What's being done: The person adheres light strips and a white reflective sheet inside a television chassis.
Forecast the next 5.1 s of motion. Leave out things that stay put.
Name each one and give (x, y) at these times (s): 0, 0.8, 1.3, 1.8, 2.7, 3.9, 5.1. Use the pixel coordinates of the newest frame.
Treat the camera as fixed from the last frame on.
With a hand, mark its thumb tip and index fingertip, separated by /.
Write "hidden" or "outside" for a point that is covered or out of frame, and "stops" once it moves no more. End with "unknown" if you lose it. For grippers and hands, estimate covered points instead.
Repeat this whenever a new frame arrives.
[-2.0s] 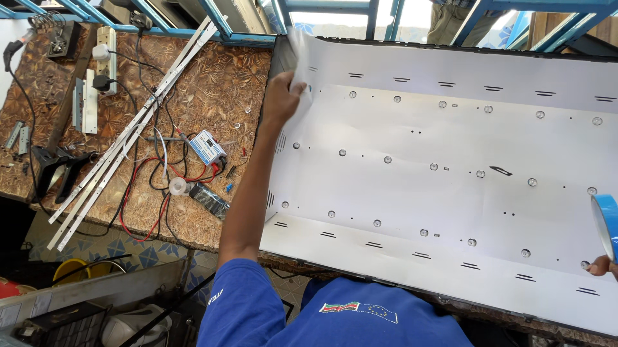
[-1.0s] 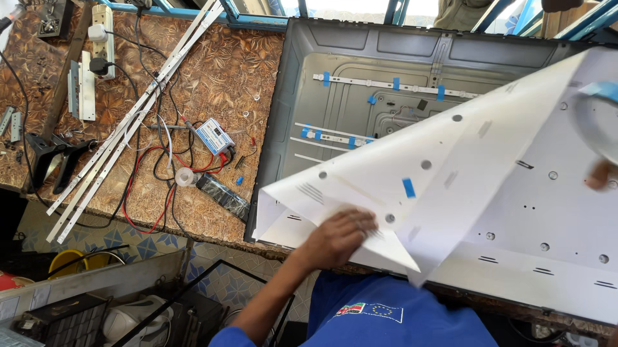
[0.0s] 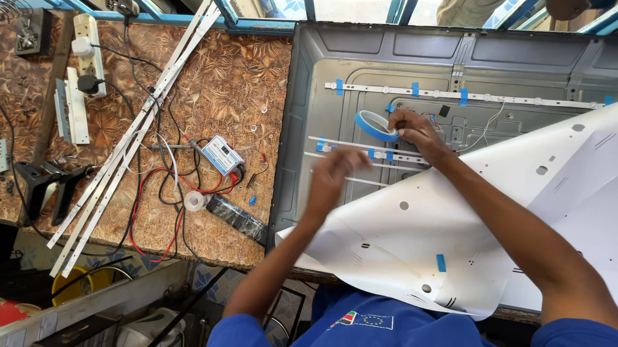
white perforated reflective sheet: (483, 222) (483, 222) (502, 205) (503, 223) (532, 230) (475, 218) (475, 218)
blue tape roll: (376, 125) (251, 136) stops
cream double-sided tape roll: hidden outside outside outside hidden (384, 125) (380, 130)
left hand: (361, 170)/(367, 165) (292, 148)/(297, 122) (434, 206)/(434, 175) (446, 220)/(449, 188) (452, 231)/(457, 200) (332, 98)/(337, 105) (335, 97)/(340, 84)
right hand: (398, 135)/(389, 132) (404, 156)/(401, 156) (490, 165)/(496, 151) outside outside (371, 98)/(368, 100) (363, 109)/(366, 114)

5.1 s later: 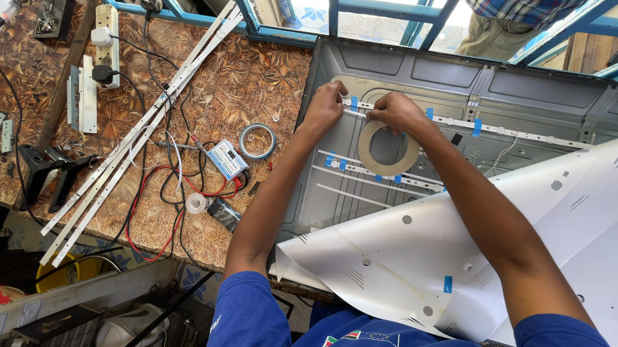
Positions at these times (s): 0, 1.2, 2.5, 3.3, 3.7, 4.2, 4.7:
cream double-sided tape roll: (388, 146) (384, 142) (379, 148) (381, 148) (384, 147) (413, 145) (497, 140)
left hand: (346, 108)/(351, 95) (328, 127)/(336, 115) (335, 126)/(342, 105) (334, 118)/(338, 111) (347, 113)/(348, 109) (346, 125)/(353, 117) (347, 129)/(355, 112)
right hand: (372, 123)/(375, 128) (370, 118)/(370, 123) (362, 124)/(373, 128) (362, 123)/(373, 128) (360, 121)/(375, 126) (387, 125)/(398, 128) (466, 124)/(471, 140)

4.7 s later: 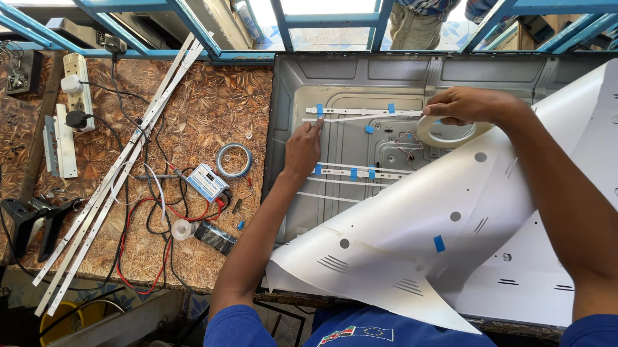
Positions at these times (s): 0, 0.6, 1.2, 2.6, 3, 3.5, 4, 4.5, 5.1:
cream double-sided tape roll: (449, 128) (464, 123) (507, 129) (529, 122) (531, 125) (574, 122) outside outside outside
left hand: (318, 138)/(323, 121) (318, 139)/(323, 121) (316, 140)/(323, 121) (403, 146)/(410, 132) (393, 148)/(404, 130) (388, 149)/(403, 130) (390, 148)/(402, 132) (422, 150)/(422, 131) (446, 161)/(446, 138)
right hand: (424, 117)/(432, 131) (473, 115)/(472, 135) (466, 128)/(507, 137) (460, 126)/(483, 127) (533, 110)/(542, 137) (567, 129)/(604, 123) (605, 131)/outside (606, 132)/outside (599, 134)/outside

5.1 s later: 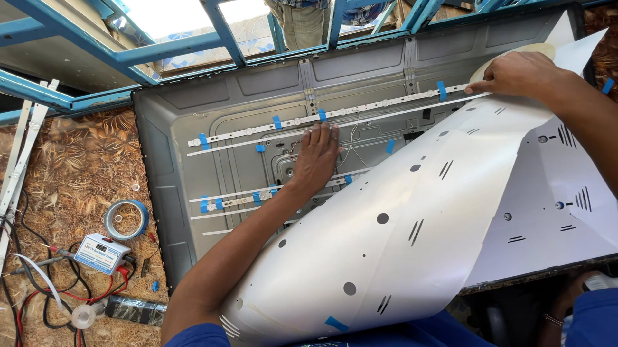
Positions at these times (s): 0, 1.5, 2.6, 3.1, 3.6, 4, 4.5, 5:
cream double-sided tape roll: (512, 66) (523, 69) (534, 70) (561, 61) (587, 49) (558, 58) (567, 63) (582, 51)
left hand: (343, 153)/(338, 131) (358, 142)/(356, 123) (365, 141)/(370, 121) (377, 139)/(384, 118) (378, 141)/(390, 124) (381, 144)/(391, 129) (378, 142)/(391, 124) (388, 138)/(399, 120)
right hand: (465, 94)/(498, 99) (506, 91)/(507, 88) (538, 74)/(520, 69) (542, 76)/(535, 80) (529, 86)/(531, 79) (550, 57)/(539, 58) (531, 72)/(555, 71) (527, 67)/(554, 60)

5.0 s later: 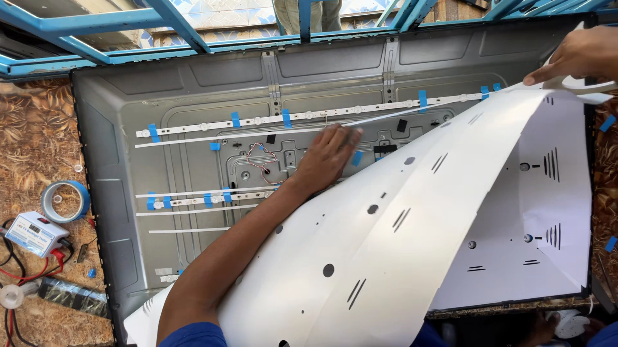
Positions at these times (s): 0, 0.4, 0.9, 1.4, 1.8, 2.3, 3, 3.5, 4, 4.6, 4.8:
white perforated reflective sheet: (401, 222) (421, 234) (428, 245) (421, 245) (428, 236) stops
cream double-sided tape roll: (582, 82) (597, 81) (607, 117) (592, 120) (590, 120) (588, 121) (604, 123) outside (609, 117) (602, 122) (610, 122)
left hand: (348, 152)/(361, 136) (427, 215)/(447, 189) (420, 243)/(441, 219) (402, 194)/(421, 180) (387, 172)/(364, 138) (427, 170)/(432, 135) (444, 166)/(457, 140) (428, 158)/(448, 144) (428, 163)/(443, 151) (474, 153)/(500, 140) (486, 148)/(512, 139)
right hand: (520, 91)/(552, 86) (534, 86)/(581, 80) (499, 116)/(537, 116) (506, 116)/(525, 118) (511, 119)/(522, 121) (518, 125)/(520, 120) (501, 126)/(535, 119) (514, 126)/(549, 110) (510, 129)/(537, 122) (512, 129)/(534, 127) (505, 131)/(535, 125)

